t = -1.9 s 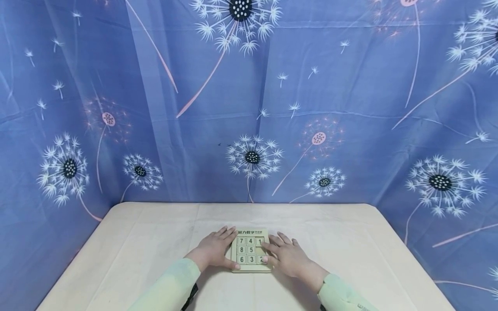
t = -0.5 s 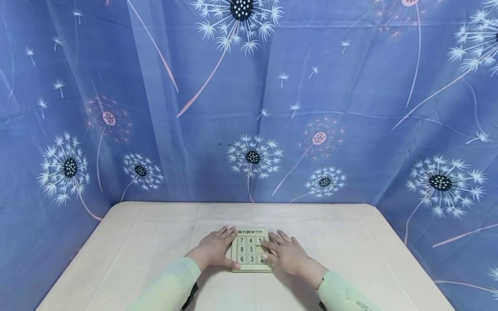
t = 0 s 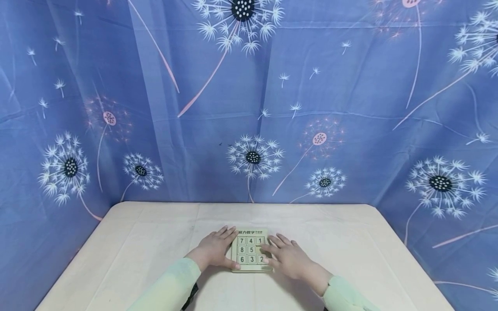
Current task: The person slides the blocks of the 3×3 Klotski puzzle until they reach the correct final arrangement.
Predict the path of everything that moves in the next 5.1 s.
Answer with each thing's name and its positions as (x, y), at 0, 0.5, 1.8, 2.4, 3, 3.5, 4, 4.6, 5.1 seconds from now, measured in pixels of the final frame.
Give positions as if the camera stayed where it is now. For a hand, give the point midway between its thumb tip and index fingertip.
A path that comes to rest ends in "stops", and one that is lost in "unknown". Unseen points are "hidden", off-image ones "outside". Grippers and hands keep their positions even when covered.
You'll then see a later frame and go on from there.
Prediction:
right hand: (265, 253) (267, 266) (267, 270) (266, 268) (266, 264) (265, 262) unknown

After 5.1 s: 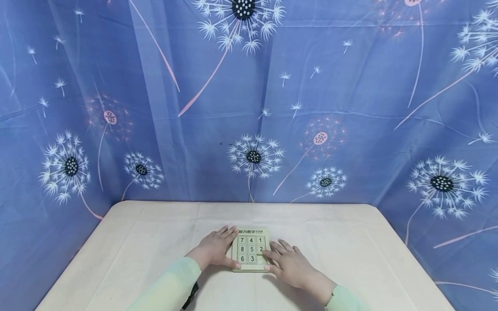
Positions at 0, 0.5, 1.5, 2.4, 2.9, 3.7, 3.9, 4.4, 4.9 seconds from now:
right hand: (266, 260) (265, 262) (260, 269) (264, 268) (267, 267) (270, 268) (271, 268) (267, 264) (253, 267)

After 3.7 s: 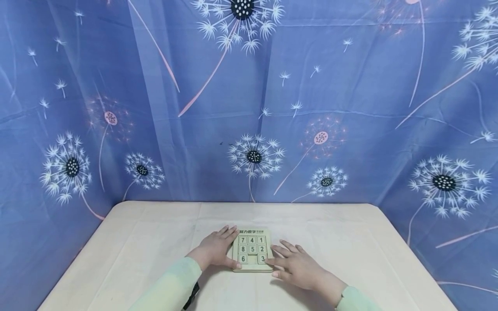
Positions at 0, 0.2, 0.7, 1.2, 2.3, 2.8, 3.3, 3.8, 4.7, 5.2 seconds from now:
right hand: (271, 268) (271, 268) (267, 264) (254, 267) (255, 269) (258, 269) unknown

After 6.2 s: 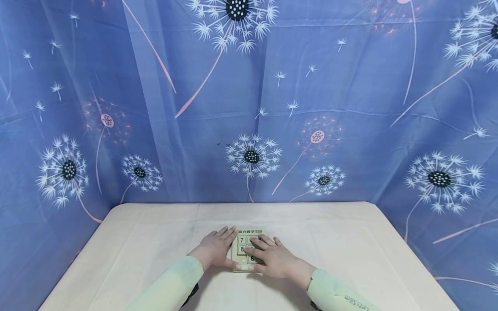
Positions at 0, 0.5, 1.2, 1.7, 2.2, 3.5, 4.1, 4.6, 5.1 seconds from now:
right hand: (248, 259) (248, 260) (249, 265) (249, 266) (249, 268) (249, 251) stops

